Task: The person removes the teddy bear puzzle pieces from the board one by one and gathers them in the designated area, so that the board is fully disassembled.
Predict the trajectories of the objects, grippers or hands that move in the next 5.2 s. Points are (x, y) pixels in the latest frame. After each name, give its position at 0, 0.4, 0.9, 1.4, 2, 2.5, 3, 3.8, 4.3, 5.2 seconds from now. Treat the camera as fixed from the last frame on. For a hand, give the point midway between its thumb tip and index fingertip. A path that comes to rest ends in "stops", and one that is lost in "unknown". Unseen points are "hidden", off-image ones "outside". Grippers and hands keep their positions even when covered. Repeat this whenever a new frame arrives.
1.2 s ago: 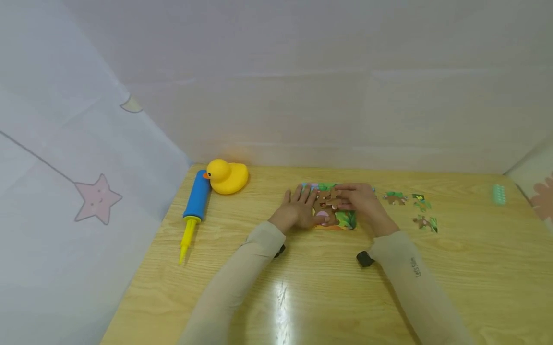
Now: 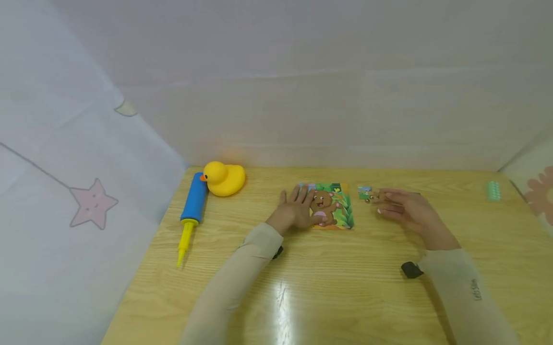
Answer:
brown center puzzle piece: (376, 196) (393, 202) (395, 206) (396, 215) stops
right hand: (376, 193) (391, 197) (393, 202) (391, 202) (397, 197) (375, 193) (343, 194) (319, 192) (322, 189) (313, 192)

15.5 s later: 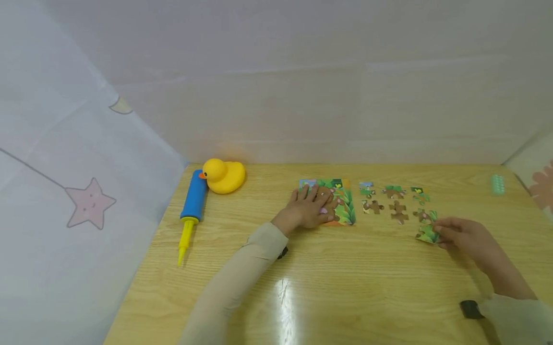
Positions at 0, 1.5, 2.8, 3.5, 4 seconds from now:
right hand: (427, 226) (430, 216) (334, 198) (328, 201) (320, 205)

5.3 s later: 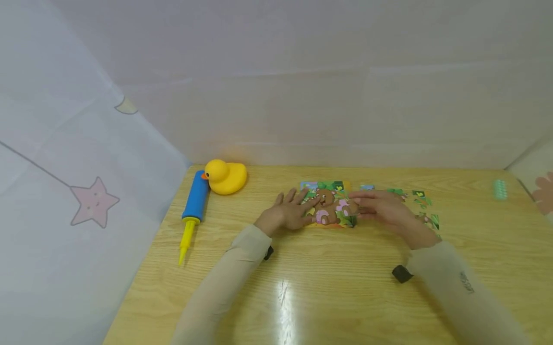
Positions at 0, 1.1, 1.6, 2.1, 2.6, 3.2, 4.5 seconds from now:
pink and brown edge puzzle piece: (347, 208) (388, 213) (400, 226) (403, 236) stops
right hand: (345, 197) (386, 202) (397, 216) (400, 224) (405, 224) (408, 224) unknown

